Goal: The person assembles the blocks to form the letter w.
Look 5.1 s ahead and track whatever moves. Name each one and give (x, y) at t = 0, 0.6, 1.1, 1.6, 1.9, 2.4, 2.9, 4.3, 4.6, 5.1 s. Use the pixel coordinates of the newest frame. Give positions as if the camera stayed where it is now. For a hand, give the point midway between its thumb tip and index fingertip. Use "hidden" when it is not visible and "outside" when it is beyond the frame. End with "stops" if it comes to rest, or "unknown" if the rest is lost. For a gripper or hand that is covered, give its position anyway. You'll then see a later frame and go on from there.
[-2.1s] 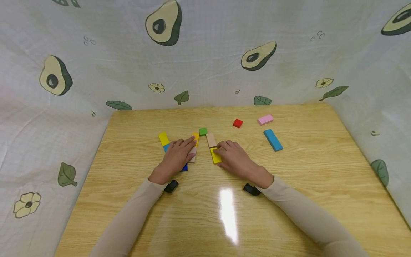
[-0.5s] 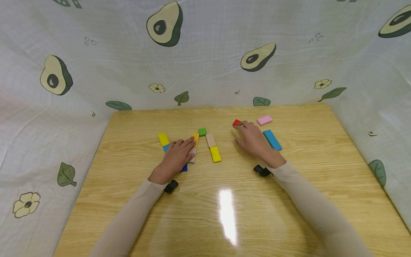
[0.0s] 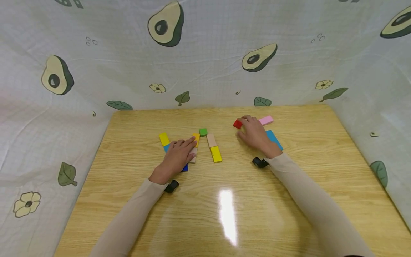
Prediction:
red square block: (238, 124) (238, 127) (233, 143) (229, 161) (227, 165) stops
long light blue block: (274, 140) (274, 140) (274, 140) (274, 140) (274, 140) (274, 140) (274, 140) (272, 142) (268, 143) (248, 149)
left hand: (196, 149) (196, 150) (196, 149) (197, 150) (197, 149) (196, 150) (214, 149) (218, 149) unknown
right hand: (239, 126) (238, 127) (233, 144) (230, 164) (228, 168) (233, 165) (269, 146) (275, 144) (270, 144) (249, 151)

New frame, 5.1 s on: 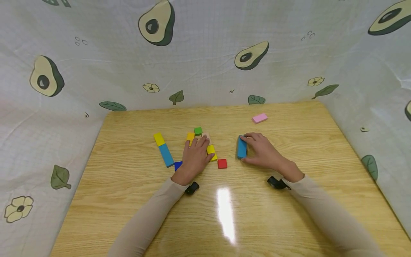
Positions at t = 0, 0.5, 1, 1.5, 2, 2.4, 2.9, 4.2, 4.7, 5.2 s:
long light blue block: (242, 147) (233, 150) stops
pink rectangular block: (259, 118) (259, 118) (259, 118) (259, 118) (259, 119) (259, 119) (257, 120) (238, 129) (235, 132) (234, 133)
right hand: (244, 149) (234, 152) (234, 149) (258, 125) (262, 118) (261, 118) (258, 119) (238, 128) (236, 131) (235, 131)

